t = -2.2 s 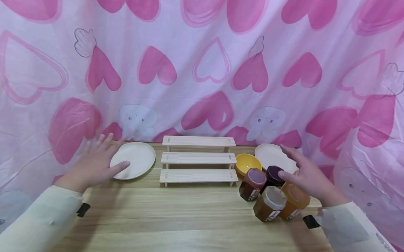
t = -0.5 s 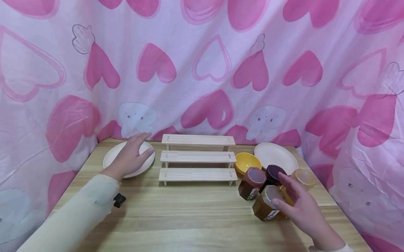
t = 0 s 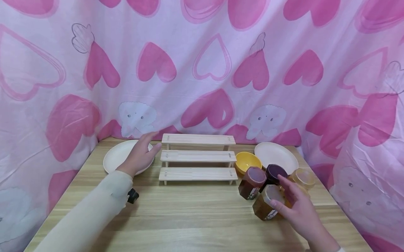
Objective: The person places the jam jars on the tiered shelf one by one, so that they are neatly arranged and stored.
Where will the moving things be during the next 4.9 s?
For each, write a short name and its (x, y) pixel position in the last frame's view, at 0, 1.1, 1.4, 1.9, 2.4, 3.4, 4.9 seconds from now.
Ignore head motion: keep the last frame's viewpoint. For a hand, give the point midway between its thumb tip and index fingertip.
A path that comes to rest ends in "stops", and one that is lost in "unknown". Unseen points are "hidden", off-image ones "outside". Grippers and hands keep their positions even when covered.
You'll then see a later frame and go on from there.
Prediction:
left hand: (159, 138) (167, 134) stops
right hand: (276, 189) (273, 190) (271, 192) (270, 194) (269, 194) (270, 194) (269, 200)

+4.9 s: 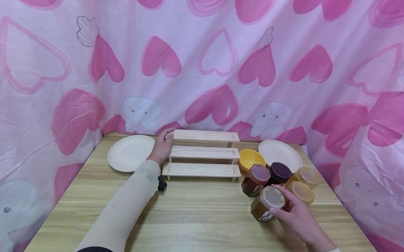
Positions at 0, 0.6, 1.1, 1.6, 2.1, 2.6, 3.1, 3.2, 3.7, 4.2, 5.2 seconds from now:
amber jam jar with pale lid: (267, 204) (259, 204) (254, 195) (244, 182) (234, 170) (227, 160) (220, 149) (219, 147) (208, 138) (199, 131) (187, 125)
right hand: (272, 198) (264, 197) (259, 188) (246, 174) (235, 162) (229, 150) (219, 139) (218, 137) (207, 127) (198, 119) (185, 112)

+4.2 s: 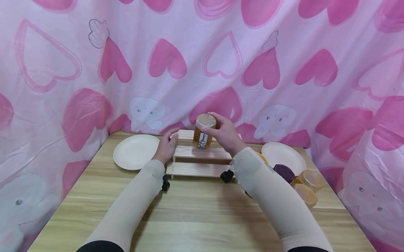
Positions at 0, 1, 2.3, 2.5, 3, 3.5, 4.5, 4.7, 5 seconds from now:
amber jam jar with pale lid: (204, 132) (192, 125) (189, 123) stops
right hand: (203, 120) (190, 112) (190, 112) (189, 111) (189, 111) (192, 111) (204, 126) (206, 137) (216, 151)

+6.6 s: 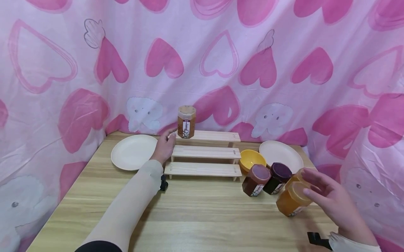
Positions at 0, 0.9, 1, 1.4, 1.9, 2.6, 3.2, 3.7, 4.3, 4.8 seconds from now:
orange jam jar: (294, 200) (294, 200) (294, 200) (293, 201) (293, 201) (294, 201) (292, 201) (288, 197) (272, 184) (257, 162)
right hand: (306, 181) (306, 188) (306, 188) (302, 191) (300, 194) (300, 194) (299, 192) (294, 187) (277, 173) (261, 150)

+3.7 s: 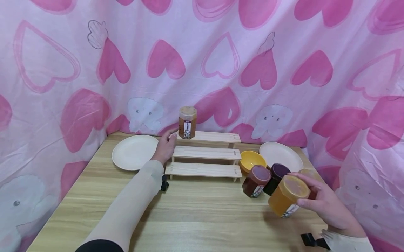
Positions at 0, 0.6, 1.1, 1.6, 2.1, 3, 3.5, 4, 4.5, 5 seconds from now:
orange jam jar: (288, 197) (273, 183) (258, 162) (245, 143) (234, 133) (227, 127) stops
right hand: (294, 188) (277, 174) (261, 151) (247, 132) (234, 122) (228, 116) (228, 116) (228, 115) (229, 114) (239, 111)

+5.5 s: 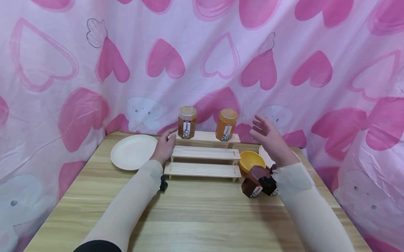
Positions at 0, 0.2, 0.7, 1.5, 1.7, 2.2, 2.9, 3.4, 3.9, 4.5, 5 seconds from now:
dark red jam jar: (254, 183) (254, 183) (254, 183) (254, 183) (254, 183) (254, 183) (253, 184) (253, 184) (253, 179) (236, 166) (220, 156)
right hand: (253, 122) (257, 129) (265, 150) (265, 168) (264, 169) (260, 173) (256, 175) (255, 177) (255, 171) (237, 158) (220, 147)

